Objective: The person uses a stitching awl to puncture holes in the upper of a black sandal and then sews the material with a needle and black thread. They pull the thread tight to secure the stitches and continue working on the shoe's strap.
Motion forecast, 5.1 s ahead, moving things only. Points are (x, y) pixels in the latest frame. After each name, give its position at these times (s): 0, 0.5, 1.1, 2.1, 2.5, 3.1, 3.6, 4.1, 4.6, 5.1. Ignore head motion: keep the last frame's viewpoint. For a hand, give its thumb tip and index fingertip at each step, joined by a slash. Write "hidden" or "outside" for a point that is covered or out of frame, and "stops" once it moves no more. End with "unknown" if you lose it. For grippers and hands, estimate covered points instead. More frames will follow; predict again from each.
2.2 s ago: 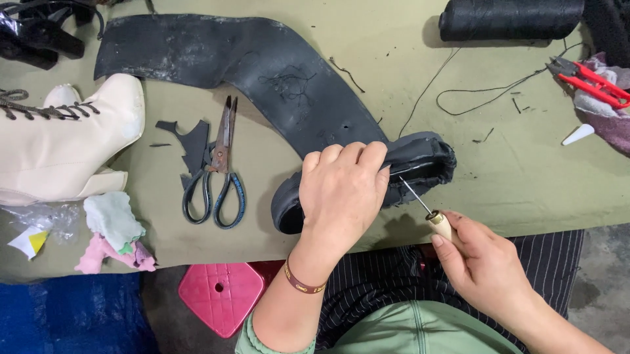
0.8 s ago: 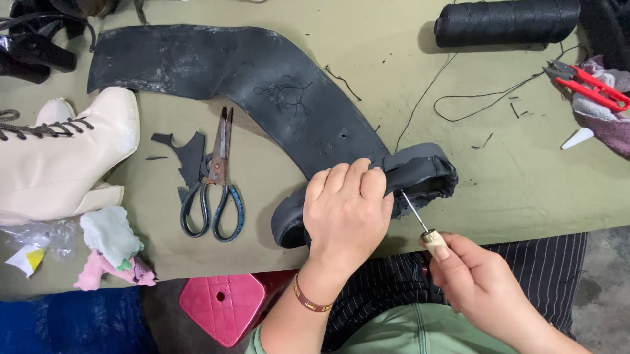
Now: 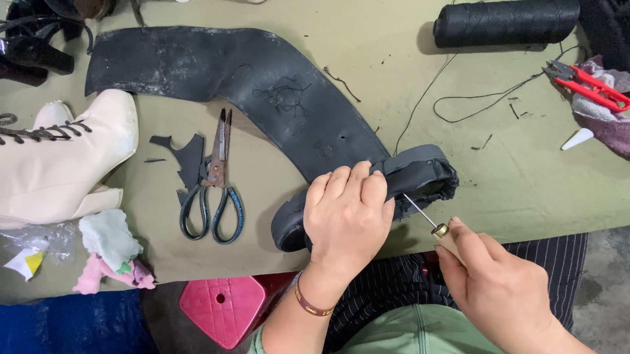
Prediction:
black sandal: (379, 193) (376, 192) (375, 193) (373, 193) (373, 195) (380, 204) (385, 189) (392, 202) stops
wooden-handled stitching awl: (442, 233) (426, 243) (437, 232) (431, 235) (434, 233) (432, 252) (427, 235) (429, 253) (432, 255) (434, 255)
left hand: (379, 189)/(374, 185) (380, 186)/(374, 184) (374, 184)/(377, 186) (375, 180)/(377, 187) (376, 182)/(375, 189) (394, 205)/(391, 212) (372, 197)/(377, 193) (394, 201)/(398, 209) (395, 206)/(399, 214) (394, 206)/(397, 220)
right hand: (445, 245)/(455, 228) (437, 243)/(406, 253) (434, 251)/(435, 238) (431, 241)/(436, 250) (432, 243)/(433, 248) (432, 258)/(427, 251) (432, 247)/(424, 237) (425, 258)/(426, 265) (425, 260)/(426, 270) (428, 259)/(427, 270)

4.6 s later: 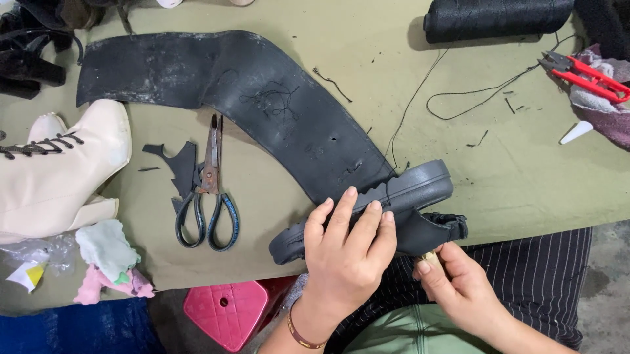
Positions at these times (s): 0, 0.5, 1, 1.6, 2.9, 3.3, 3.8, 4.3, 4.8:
black sandal: (379, 213) (378, 214) (378, 214) (377, 212) (363, 218) (369, 228) (367, 228) (377, 208) (382, 208)
wooden-handled stitching awl: (428, 259) (430, 258) (431, 259) (431, 253) hidden hidden hidden (436, 244) (436, 242)
left hand: (384, 214)/(388, 221) (382, 214)/(386, 228) (382, 213)/(383, 231) (400, 217)/(374, 203) (388, 228)/(386, 217) (395, 240)/(392, 234) (389, 238)/(388, 227) (370, 219)/(384, 223) (381, 229)/(388, 228)
right hand: (421, 264)/(422, 274) (424, 263)/(423, 274) (424, 265)/(424, 273) (429, 273)/(442, 248) (444, 285)/(432, 275) (439, 281)/(432, 285) (442, 285)/(432, 270) (440, 257)/(435, 259) (441, 254)/(432, 251)

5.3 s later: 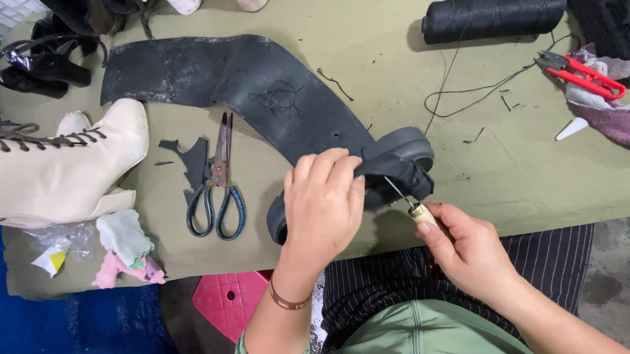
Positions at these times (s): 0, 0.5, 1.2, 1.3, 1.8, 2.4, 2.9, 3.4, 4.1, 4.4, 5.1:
black sandal: (364, 182) (367, 184) (361, 176) (361, 175) (362, 175) (361, 174) (357, 169) (355, 168) (350, 168) stops
wooden-handled stitching awl: (418, 211) (419, 218) (415, 211) (411, 211) (414, 206) (408, 206) (409, 204) (404, 202) stops
left hand: (356, 178)/(355, 164) (357, 186)/(366, 174) (360, 177)/(360, 170) (364, 181)/(360, 167) (367, 181)/(361, 167) (369, 179)/(358, 165) (363, 175)/(354, 161) (368, 169)/(352, 159) (362, 169)/(350, 159) (353, 165)/(351, 160) (354, 165)/(351, 159)
right hand: (423, 229)/(418, 219) (422, 233)/(431, 227) (415, 219)/(424, 216) (412, 222)/(412, 211) (417, 215)/(423, 214) (407, 217)/(418, 216) (409, 213)/(406, 203) (407, 210)/(401, 200) (406, 202)/(399, 213) (407, 201)/(411, 206) (399, 210)/(404, 205)

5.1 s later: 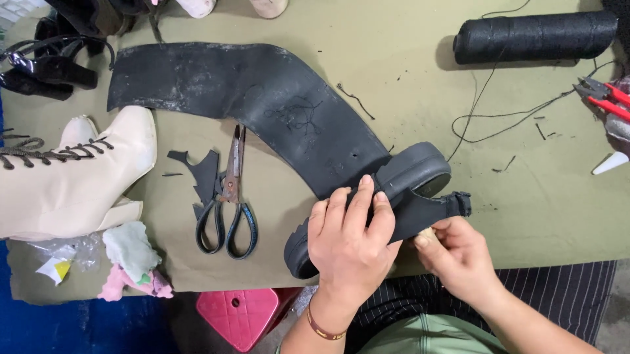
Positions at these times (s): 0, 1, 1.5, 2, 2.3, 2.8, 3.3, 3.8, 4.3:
black sandal: (379, 207) (377, 211) (377, 213) (377, 218) (381, 224) (401, 239) (394, 239) stops
wooden-handled stitching awl: (426, 234) (425, 232) (428, 232) (423, 233) (425, 234) (438, 246) stops
black thread strand: (469, 121) (469, 121) (469, 121) (469, 121) (469, 121) (469, 121) (469, 121) (427, 131) (432, 121)
left hand: (384, 208)/(381, 200) (376, 203)/(378, 208) (379, 202)/(378, 209) (382, 207)/(381, 216) (385, 216)/(388, 212) (404, 274)/(406, 252) (394, 204)/(422, 175) (411, 205)/(393, 209) (431, 205)/(421, 195)
right hand: (421, 241)/(426, 236) (432, 229)/(434, 238) (422, 231)/(416, 250) (419, 235)/(430, 229) (422, 235)/(423, 229) (434, 236)/(436, 265) (440, 241)/(433, 257) stops

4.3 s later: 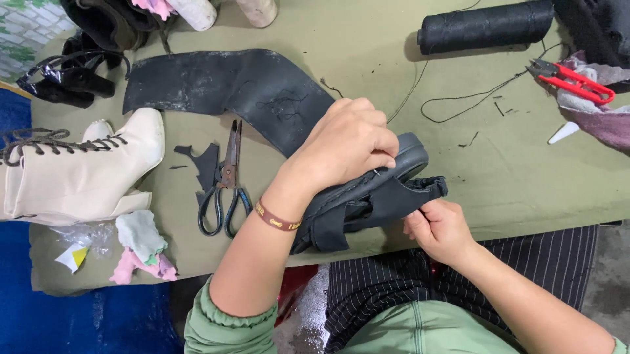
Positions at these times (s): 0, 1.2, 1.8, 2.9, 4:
black sandal: (364, 199) (381, 197) (377, 193) (370, 200) (376, 195)
black thread strand: (403, 104) (392, 115) (396, 112) (420, 98) (405, 119)
left hand: (393, 166)/(385, 159) (369, 181)/(372, 182) (359, 194)/(354, 196) (412, 162)/(407, 157) (368, 163)/(375, 167)

